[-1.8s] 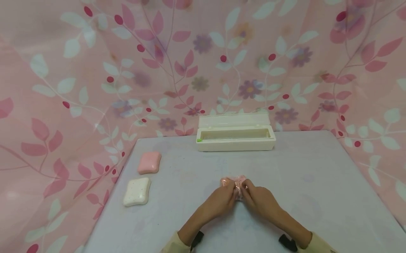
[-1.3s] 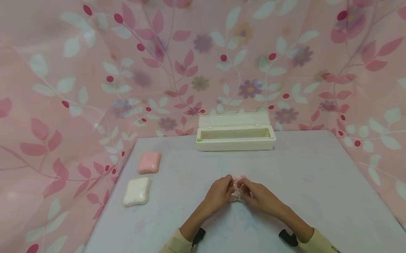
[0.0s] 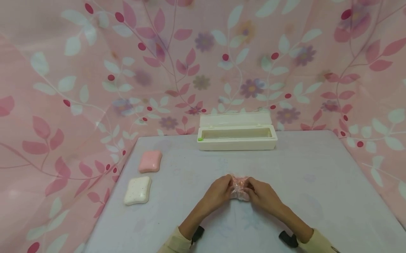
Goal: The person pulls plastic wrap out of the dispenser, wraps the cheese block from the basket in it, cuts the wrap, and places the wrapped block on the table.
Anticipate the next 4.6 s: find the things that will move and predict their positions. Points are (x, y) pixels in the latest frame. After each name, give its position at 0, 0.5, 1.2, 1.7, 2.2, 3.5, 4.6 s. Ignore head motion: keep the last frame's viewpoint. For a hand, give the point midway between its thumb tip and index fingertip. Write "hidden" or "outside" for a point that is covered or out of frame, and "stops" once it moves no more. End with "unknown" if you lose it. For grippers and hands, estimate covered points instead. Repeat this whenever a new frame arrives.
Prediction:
pink block wrapped in plastic: (239, 188) (240, 188) (238, 191) (238, 191) (237, 188) (237, 196) (252, 186)
left hand: (231, 189) (235, 185) (236, 191) (231, 202) (231, 189) (235, 198) (231, 193)
right hand: (244, 191) (241, 201) (240, 196) (243, 203) (242, 190) (236, 195) (256, 185)

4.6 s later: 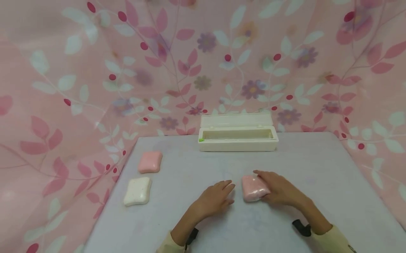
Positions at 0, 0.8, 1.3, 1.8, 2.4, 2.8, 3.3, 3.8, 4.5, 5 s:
pink block wrapped in plastic: (255, 188) (301, 181) (301, 177) stops
left hand: (232, 194) (216, 190) (208, 144) (209, 135) (210, 136) (211, 130) (212, 124) stops
right hand: (257, 186) (300, 180) (268, 145) (251, 135) (252, 137) (248, 135) (243, 136) (250, 134) (252, 130) (253, 135)

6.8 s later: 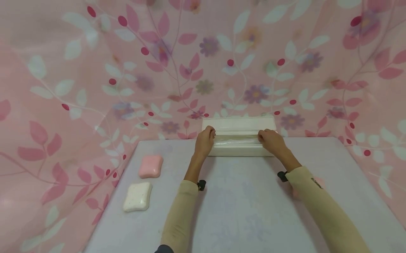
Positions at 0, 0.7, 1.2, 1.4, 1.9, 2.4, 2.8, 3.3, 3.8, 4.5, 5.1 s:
right hand: (260, 139) (259, 140) (263, 139) (266, 140) (270, 142) (268, 134) (268, 139) (266, 141) (266, 134) (264, 138) (265, 138)

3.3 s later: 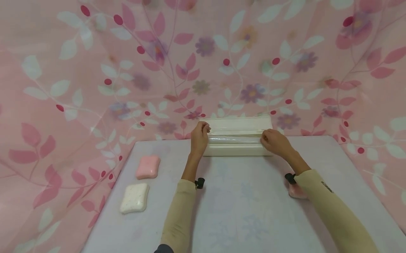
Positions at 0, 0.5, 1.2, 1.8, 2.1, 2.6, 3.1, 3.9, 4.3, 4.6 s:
right hand: (262, 140) (262, 133) (260, 137) (261, 137) (261, 137) (264, 134) (270, 136) (266, 131) (267, 130) (267, 127)

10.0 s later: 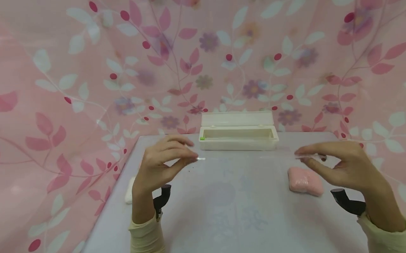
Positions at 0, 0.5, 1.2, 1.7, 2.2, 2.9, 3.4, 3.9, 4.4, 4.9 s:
white square block: (131, 190) (131, 190) (131, 190) (131, 190) (144, 188) (188, 175) (237, 178) (243, 184) (242, 185) (240, 186)

